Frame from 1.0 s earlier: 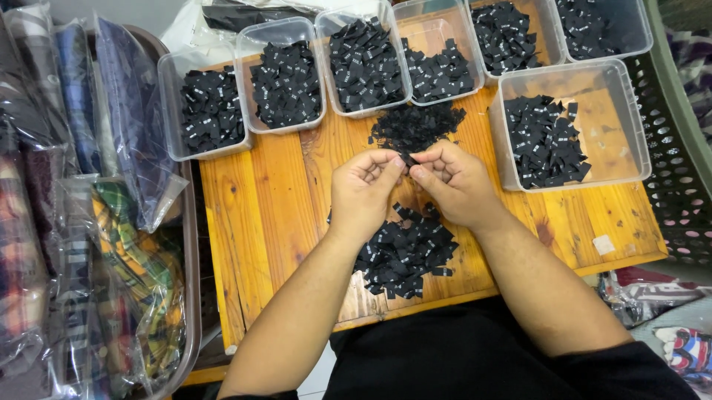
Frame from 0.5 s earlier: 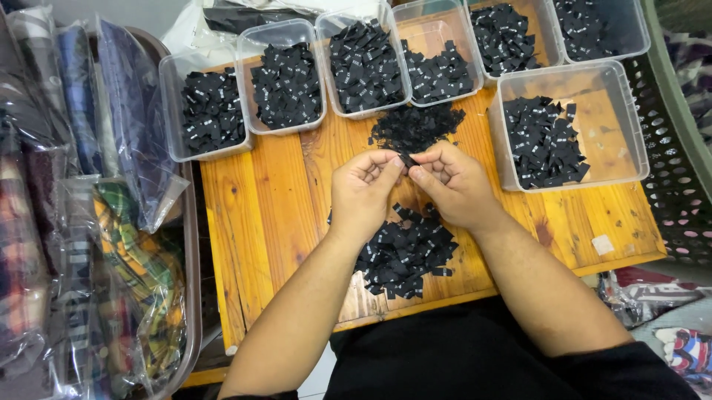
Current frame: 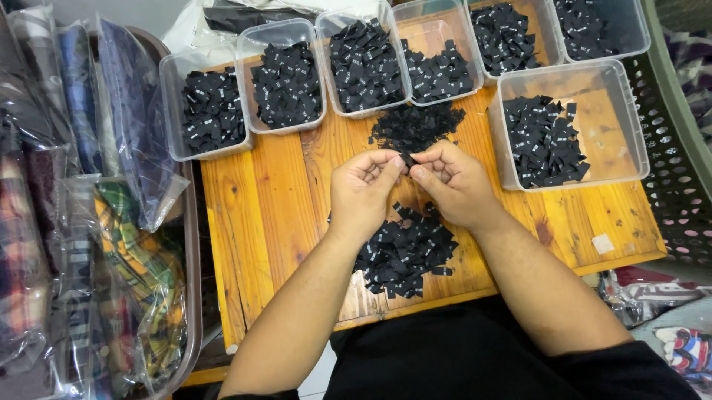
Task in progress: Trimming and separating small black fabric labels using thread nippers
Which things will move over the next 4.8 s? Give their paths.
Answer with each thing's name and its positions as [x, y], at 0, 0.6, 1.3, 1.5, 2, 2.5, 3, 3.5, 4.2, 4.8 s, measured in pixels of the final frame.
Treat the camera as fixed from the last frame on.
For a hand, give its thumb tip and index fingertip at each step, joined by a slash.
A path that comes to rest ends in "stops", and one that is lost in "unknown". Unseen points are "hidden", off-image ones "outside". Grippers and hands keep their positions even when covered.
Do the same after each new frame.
metal thread nippers: hidden hidden hidden hidden hidden hidden hidden [438, 153] [443, 161] [439, 167]
left hand: [399, 160]/[402, 155] [398, 160]/[402, 155] [398, 158]/[400, 155] [398, 161]/[401, 156] [399, 160]/[401, 156] [400, 161]/[404, 158] [400, 159]/[405, 152] [390, 159]/[400, 148] [407, 170]/[404, 141] [401, 169]/[397, 137]
right hand: [416, 170]/[413, 159] [417, 170]/[412, 158] [416, 168]/[413, 158] [414, 169]/[411, 159] [415, 168]/[412, 158] [420, 161]/[416, 155] [419, 161]/[415, 151] [426, 149]/[434, 137] [415, 160]/[415, 152] [416, 169]/[411, 161]

